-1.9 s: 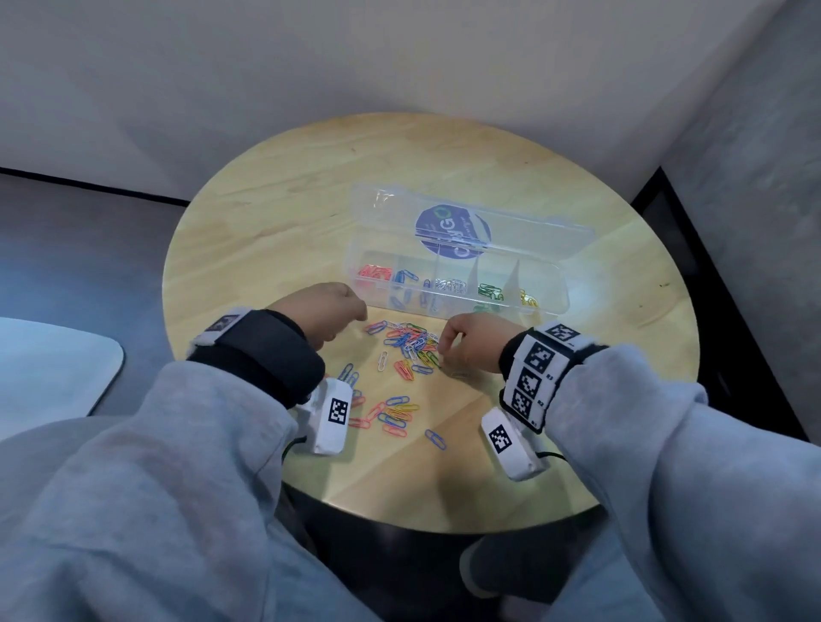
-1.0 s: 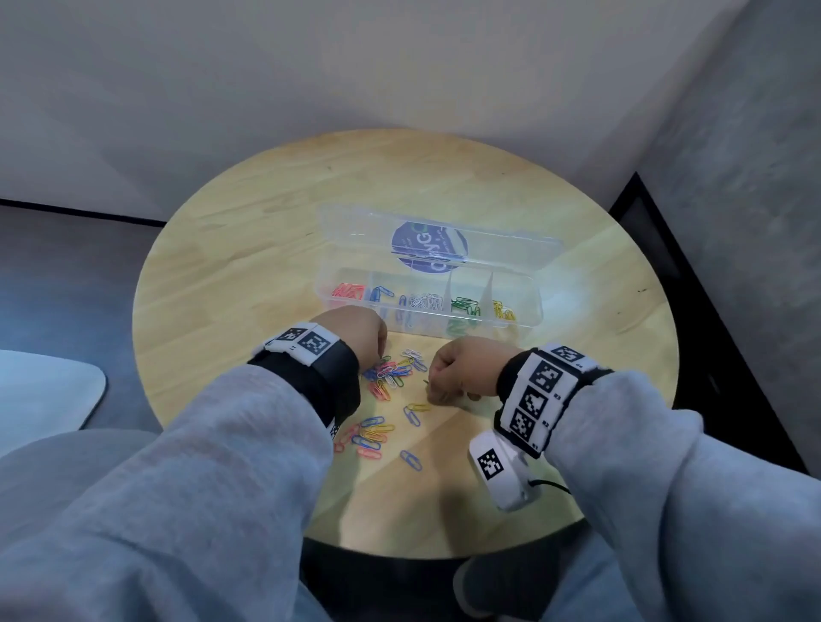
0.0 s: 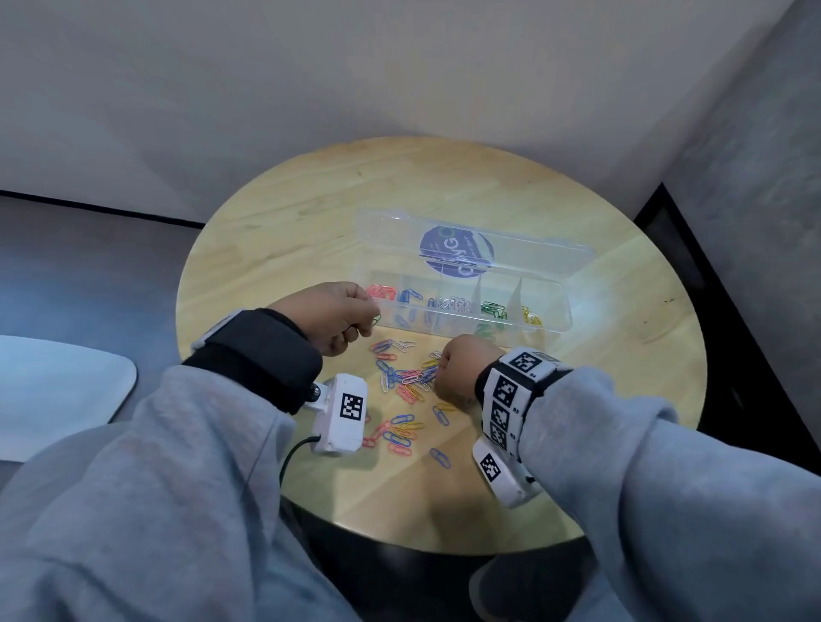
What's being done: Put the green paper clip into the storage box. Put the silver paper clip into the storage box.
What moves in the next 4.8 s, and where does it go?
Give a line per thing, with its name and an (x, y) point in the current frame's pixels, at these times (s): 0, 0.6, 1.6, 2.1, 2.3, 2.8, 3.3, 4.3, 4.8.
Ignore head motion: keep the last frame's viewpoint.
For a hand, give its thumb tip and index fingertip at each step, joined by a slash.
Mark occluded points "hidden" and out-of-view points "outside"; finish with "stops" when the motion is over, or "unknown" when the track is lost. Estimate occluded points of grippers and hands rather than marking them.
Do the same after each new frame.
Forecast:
green paper clips: (376, 319) (344, 319) (481, 296) hidden hidden hidden hidden hidden hidden
silver paper clips: hidden hidden hidden hidden hidden hidden (447, 369) (518, 388) hidden
left hand: (368, 318)/(371, 313) (352, 310)/(370, 303) (505, 251)/(506, 277) (489, 258)/(497, 271) (441, 296)/(444, 304) (390, 342)/(402, 321) (399, 352)/(407, 346) (393, 330)/(399, 330) (399, 345)/(413, 345)
right hand: (446, 374)/(450, 383) (439, 376)/(444, 383) (531, 293)/(522, 278) (535, 294)/(525, 283) (506, 330)/(498, 324) (460, 371)/(439, 354) (460, 366)/(442, 363) (505, 375)/(499, 379) (497, 419)/(468, 404)

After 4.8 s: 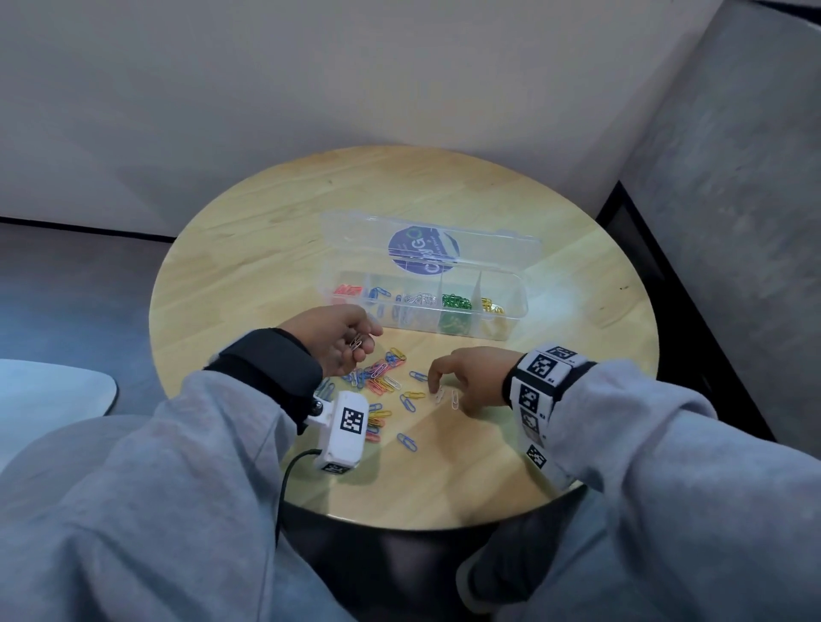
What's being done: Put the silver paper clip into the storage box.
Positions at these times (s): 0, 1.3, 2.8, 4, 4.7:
silver paper clips: hidden (462, 367) hidden (454, 366) (444, 337)
left hand: (363, 336)/(375, 335) (378, 379)/(380, 374) (340, 351)/(338, 356) (351, 379)/(355, 374) (356, 327)/(353, 321)
right hand: (460, 403)/(434, 391) (456, 355)/(450, 358) (422, 382)/(427, 374) (438, 355)/(427, 362) (453, 337)/(427, 327)

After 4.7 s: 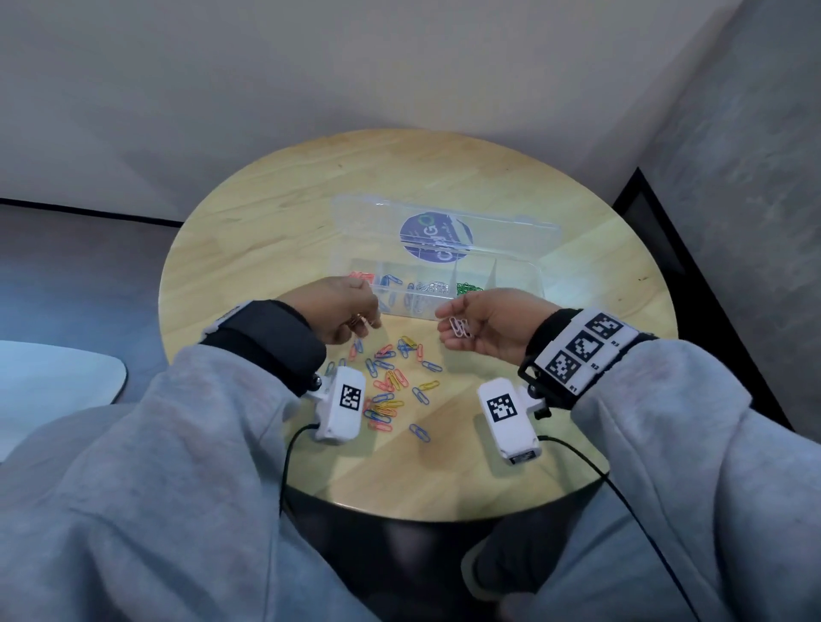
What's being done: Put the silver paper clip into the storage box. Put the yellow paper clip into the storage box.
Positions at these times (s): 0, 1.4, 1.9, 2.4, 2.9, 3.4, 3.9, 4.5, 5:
left hand: (368, 315)/(366, 309) (337, 352)/(350, 349) (384, 384)/(395, 375) (379, 362)/(383, 364) (382, 390)/(394, 376) (371, 370)/(367, 360) (382, 354)/(386, 345) (336, 301)/(348, 301) (348, 336)/(350, 339)
right hand: (468, 327)/(442, 316) (446, 380)/(429, 375) (439, 392)/(440, 393) (446, 370)/(427, 376) (390, 405)/(399, 394) (409, 391)/(407, 395) (446, 346)/(430, 343) (413, 345)/(409, 342) (421, 344)/(423, 344)

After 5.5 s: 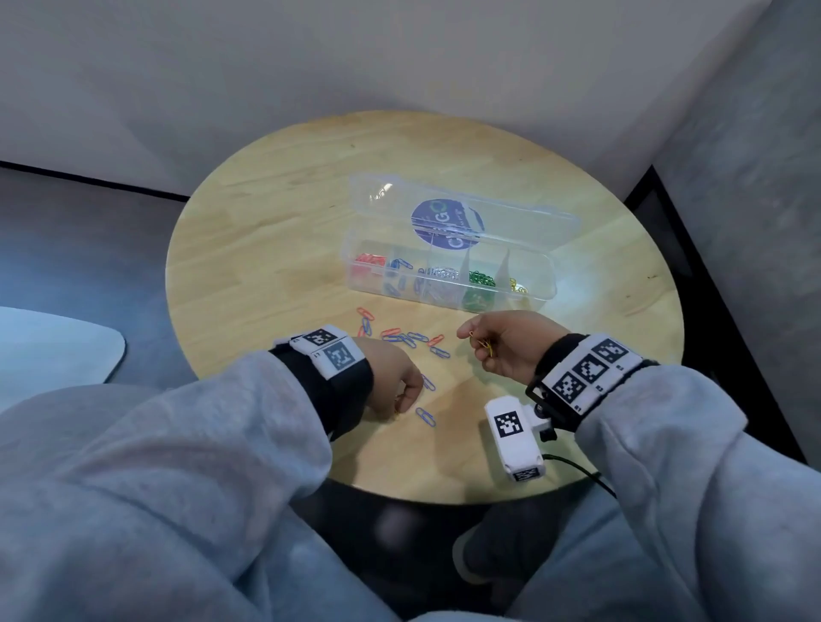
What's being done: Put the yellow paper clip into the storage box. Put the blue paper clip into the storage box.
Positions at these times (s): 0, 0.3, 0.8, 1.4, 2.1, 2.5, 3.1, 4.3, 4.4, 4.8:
yellow paper clips: (484, 348) (479, 353) (435, 355) (549, 274) hidden hidden hidden hidden hidden hidden
left hand: (389, 412)/(406, 411) (397, 398)/(399, 399) (454, 336)/(466, 322) (333, 312)/(351, 306) (326, 358)/(337, 337) (347, 380)/(329, 357) (345, 358)/(337, 349) (346, 362)/(343, 355) stops
right hand: (479, 338)/(463, 336) (469, 334)/(464, 337) (441, 310)/(407, 330) (545, 264)/(539, 261) (445, 318)/(437, 323) (425, 380)/(444, 348) (410, 400)/(424, 367) (429, 388)/(427, 382) (436, 383)/(427, 379) (458, 338)/(457, 337)

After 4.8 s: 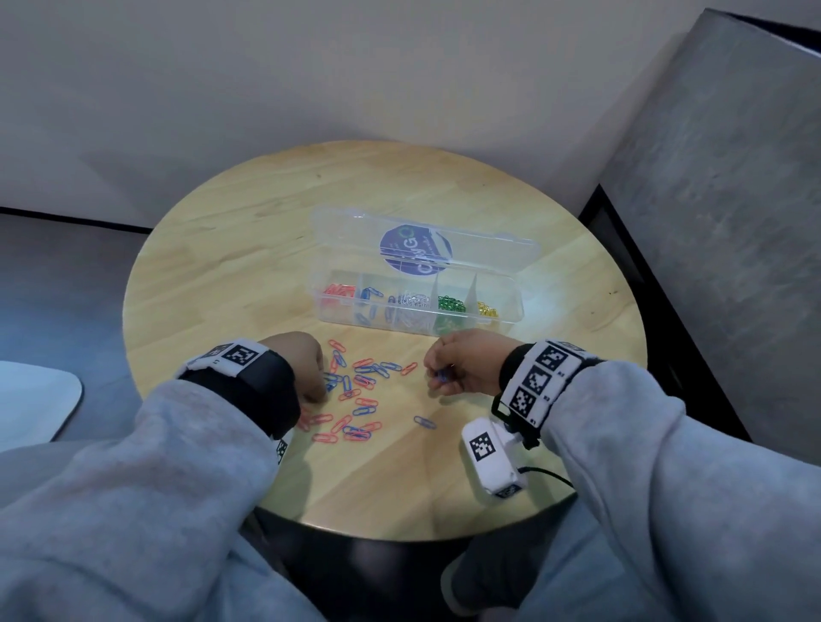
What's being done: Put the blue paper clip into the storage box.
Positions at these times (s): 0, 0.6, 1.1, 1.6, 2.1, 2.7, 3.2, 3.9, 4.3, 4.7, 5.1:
left hand: (319, 395)/(315, 389) (320, 322)/(328, 318) (318, 320)/(315, 322) (331, 371)/(348, 367) (325, 379)/(323, 380) (310, 341)/(306, 340) (316, 362)/(305, 366) (334, 329)/(340, 328) (335, 352)/(370, 340) (333, 359)/(340, 356) (332, 372)/(330, 373)
right hand: (430, 366)/(429, 366) (417, 427)/(429, 423) (440, 361)/(426, 359) (433, 340)/(423, 358) (414, 362)/(415, 360) (409, 371)/(400, 375) (409, 378)/(415, 371) (423, 369)/(419, 365) (379, 377)/(412, 373) (375, 394)/(384, 383) (399, 402)/(400, 398)

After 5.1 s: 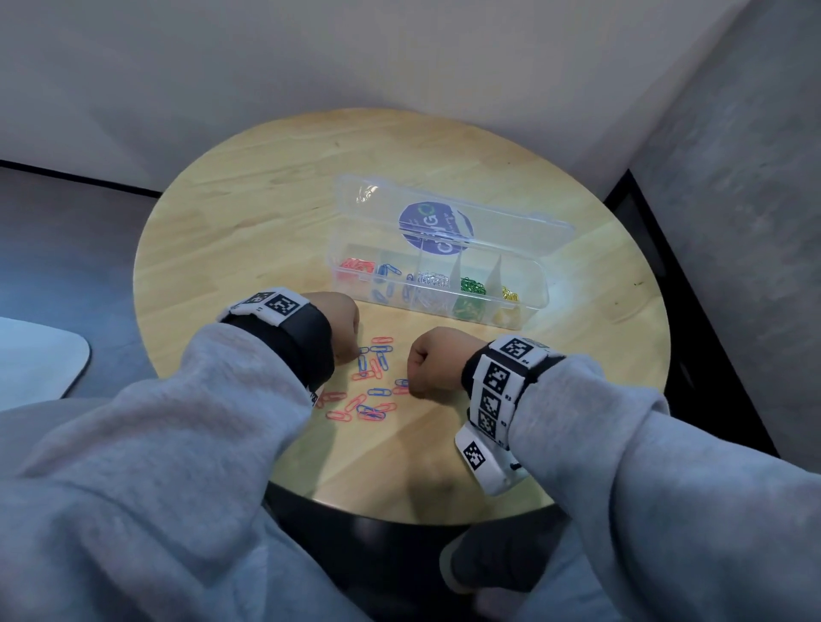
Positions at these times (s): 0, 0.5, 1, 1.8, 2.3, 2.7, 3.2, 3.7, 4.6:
blue paper clips: hidden (455, 358) hidden hidden hidden hidden (401, 366) (454, 367) hidden
blue paper clips: hidden (356, 307) (321, 299) (323, 295) (336, 307) (348, 317) (362, 329) (338, 332) hidden
left hand: (347, 349)/(345, 350) (341, 324)/(340, 313) (335, 290)/(359, 286) (332, 293)/(352, 292) (356, 359)/(367, 347) (360, 366)/(359, 360) (347, 340)/(341, 324) (340, 328)/(352, 335) (365, 414)/(367, 407)
right hand: (415, 384)/(418, 380) (442, 352)/(422, 342) (407, 355)/(413, 349) (384, 350)/(389, 345) (401, 365)/(410, 365) (404, 364)/(405, 367) (413, 377)/(415, 378) (446, 353)/(439, 352) (417, 373)/(446, 369)

